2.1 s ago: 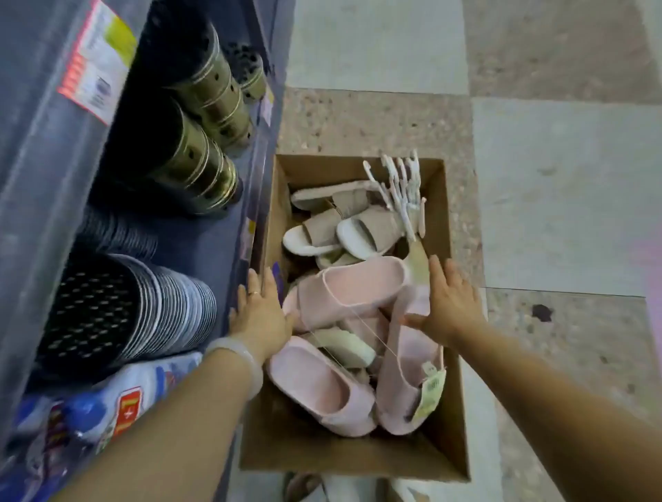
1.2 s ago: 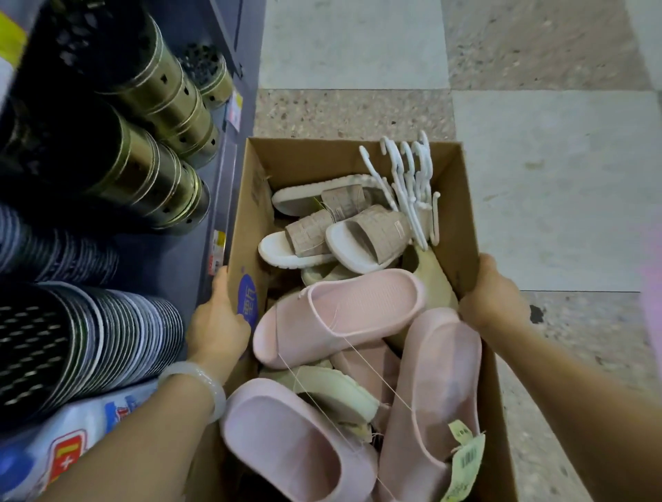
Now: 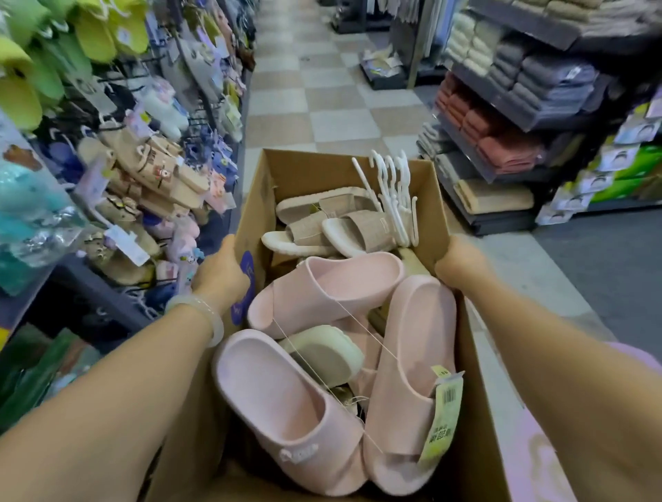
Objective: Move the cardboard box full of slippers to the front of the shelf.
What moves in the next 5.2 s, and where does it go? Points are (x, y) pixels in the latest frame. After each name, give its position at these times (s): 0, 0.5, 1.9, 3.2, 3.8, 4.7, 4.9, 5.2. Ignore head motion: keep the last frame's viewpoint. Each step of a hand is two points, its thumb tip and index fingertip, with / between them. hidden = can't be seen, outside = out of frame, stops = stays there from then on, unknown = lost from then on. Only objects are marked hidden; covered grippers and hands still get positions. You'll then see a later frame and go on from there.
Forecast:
cardboard box: (339, 342) (348, 175) (317, 42) (292, 15) (283, 22) (281, 74) (281, 82) (281, 81)
pair of pink slippers with yellow tag: (372, 336) (367, 173) (326, 42) (297, 17) (287, 24) (286, 77) (285, 84) (284, 83)
pair of pink slippers with yellow tag: (305, 404) (332, 198) (309, 50) (285, 24) (276, 30) (277, 82) (276, 90) (276, 89)
left hand: (237, 271)/(235, 253) (282, 149)/(277, 133) (282, 33)/(276, 22) (266, 12)/(264, 8) (261, 20)/(258, 16) (265, 73)/(262, 69) (264, 81)/(261, 77) (267, 81)/(260, 76)
right hand: (438, 262)/(443, 251) (406, 129)/(410, 123) (346, 29)/(346, 27) (310, 10)/(311, 10) (300, 18)/(300, 18) (297, 70)/(297, 70) (296, 78)/(297, 77) (294, 76)/(297, 75)

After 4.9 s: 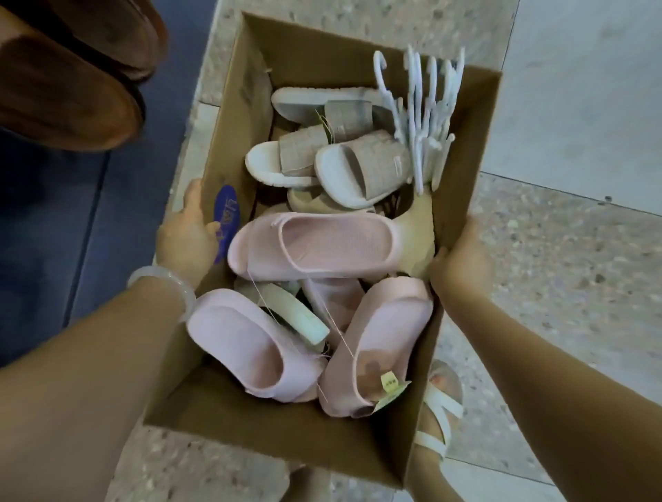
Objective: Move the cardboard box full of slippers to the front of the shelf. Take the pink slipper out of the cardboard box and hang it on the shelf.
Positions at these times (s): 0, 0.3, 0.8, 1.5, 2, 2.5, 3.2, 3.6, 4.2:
pair of pink slippers with yellow tag: (346, 293) (346, 292) (344, 289) (344, 289) (344, 289) (344, 289) (336, 296) (311, 274) (310, 252)
pair of pink slippers with yellow tag: (271, 340) (274, 338) (246, 347) stops
white plastic slipper hanger: hidden hidden hidden (403, 81) (397, 122) (327, 93) (349, 239) (361, 200) (370, 230)
left hand: (215, 220)/(199, 174) (236, 230)/(193, 169) (212, 290)/(182, 238) (295, 223)/(235, 212) (315, 319)/(277, 321) (321, 337)/(290, 344) (336, 363)/(318, 348) (339, 346)/(323, 332) (286, 263)/(215, 299)
right hand: (450, 253)/(463, 223) (437, 247)/(467, 218) (430, 224)/(445, 190) (398, 60)/(389, 50) (361, 129)/(381, 115) (288, 29)/outside (270, 244)/(273, 236) (259, 224)/(262, 207) (291, 228)/(281, 235)

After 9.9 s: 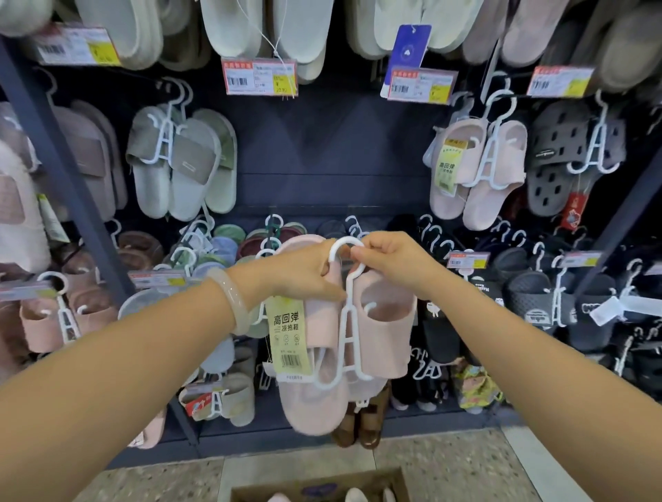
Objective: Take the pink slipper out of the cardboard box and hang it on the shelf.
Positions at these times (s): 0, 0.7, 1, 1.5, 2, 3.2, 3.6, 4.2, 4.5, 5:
pair of pink slippers with yellow tag: (341, 331) (344, 302) (338, 284) (319, 312) (336, 291) (410, 173) (395, 179) (397, 168) (387, 155) (369, 157)
white plastic slipper hanger: (349, 316) (347, 280) (339, 266) (322, 279) (340, 269) (412, 154) (399, 155) (400, 148) (392, 140) (370, 137)
left hand: (348, 289)/(351, 266) (346, 284)/(345, 217) (344, 285)/(342, 211) (326, 261)/(316, 252) (339, 205)/(345, 218) (398, 98)/(398, 115) (398, 160)/(371, 115) (370, 221)/(382, 175) (373, 220)/(372, 181) (363, 309)/(362, 268)
right hand: (349, 250)/(358, 264) (360, 208)/(366, 227) (359, 195)/(360, 216) (331, 203)/(328, 219) (351, 205)/(355, 223) (423, 100)/(418, 117) (403, 127)/(423, 114) (384, 219)/(394, 172) (382, 210)/(394, 173) (362, 308)/(366, 270)

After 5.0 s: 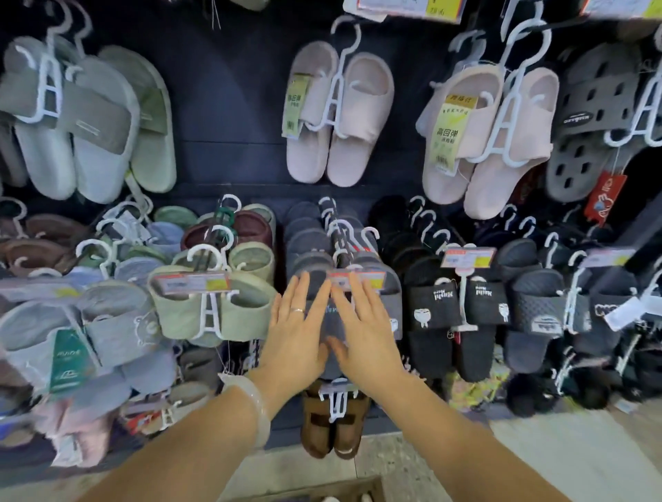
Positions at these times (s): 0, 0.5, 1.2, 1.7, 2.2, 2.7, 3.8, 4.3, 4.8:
left hand: (327, 331)/(325, 277) (290, 490)/(290, 425) outside outside outside outside outside outside outside
right hand: (325, 330)/(331, 277) (300, 486)/(311, 434) outside outside outside outside outside outside outside

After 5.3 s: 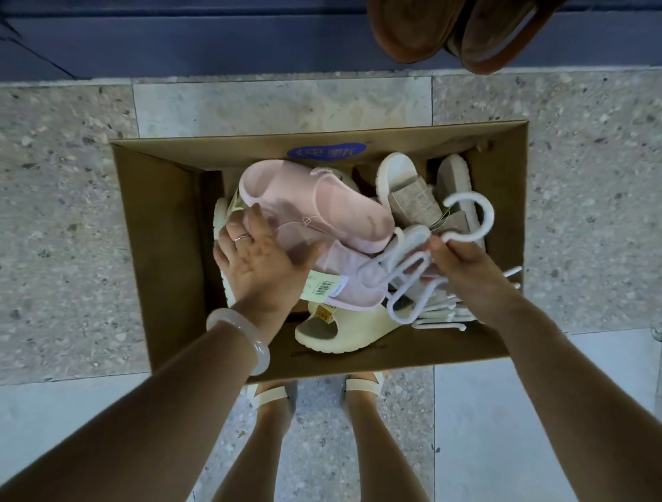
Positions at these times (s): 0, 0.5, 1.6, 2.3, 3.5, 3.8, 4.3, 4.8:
pair of pink slippers with yellow tag: (319, 236) (308, 236) (308, 238) (320, 223) hidden hidden hidden hidden
white plastic slipper hanger: (432, 259) (347, 238) (320, 237) (305, 209) hidden hidden hidden hidden
left hand: (326, 241)/(253, 207) (306, 229)/(276, 199) (246, 193)/(256, 204) (194, 77)/(210, 106) unknown
right hand: (426, 241)/(414, 253) (326, 231)/(328, 224) (314, 192)/(326, 178) (386, 225)/(421, 172) unknown

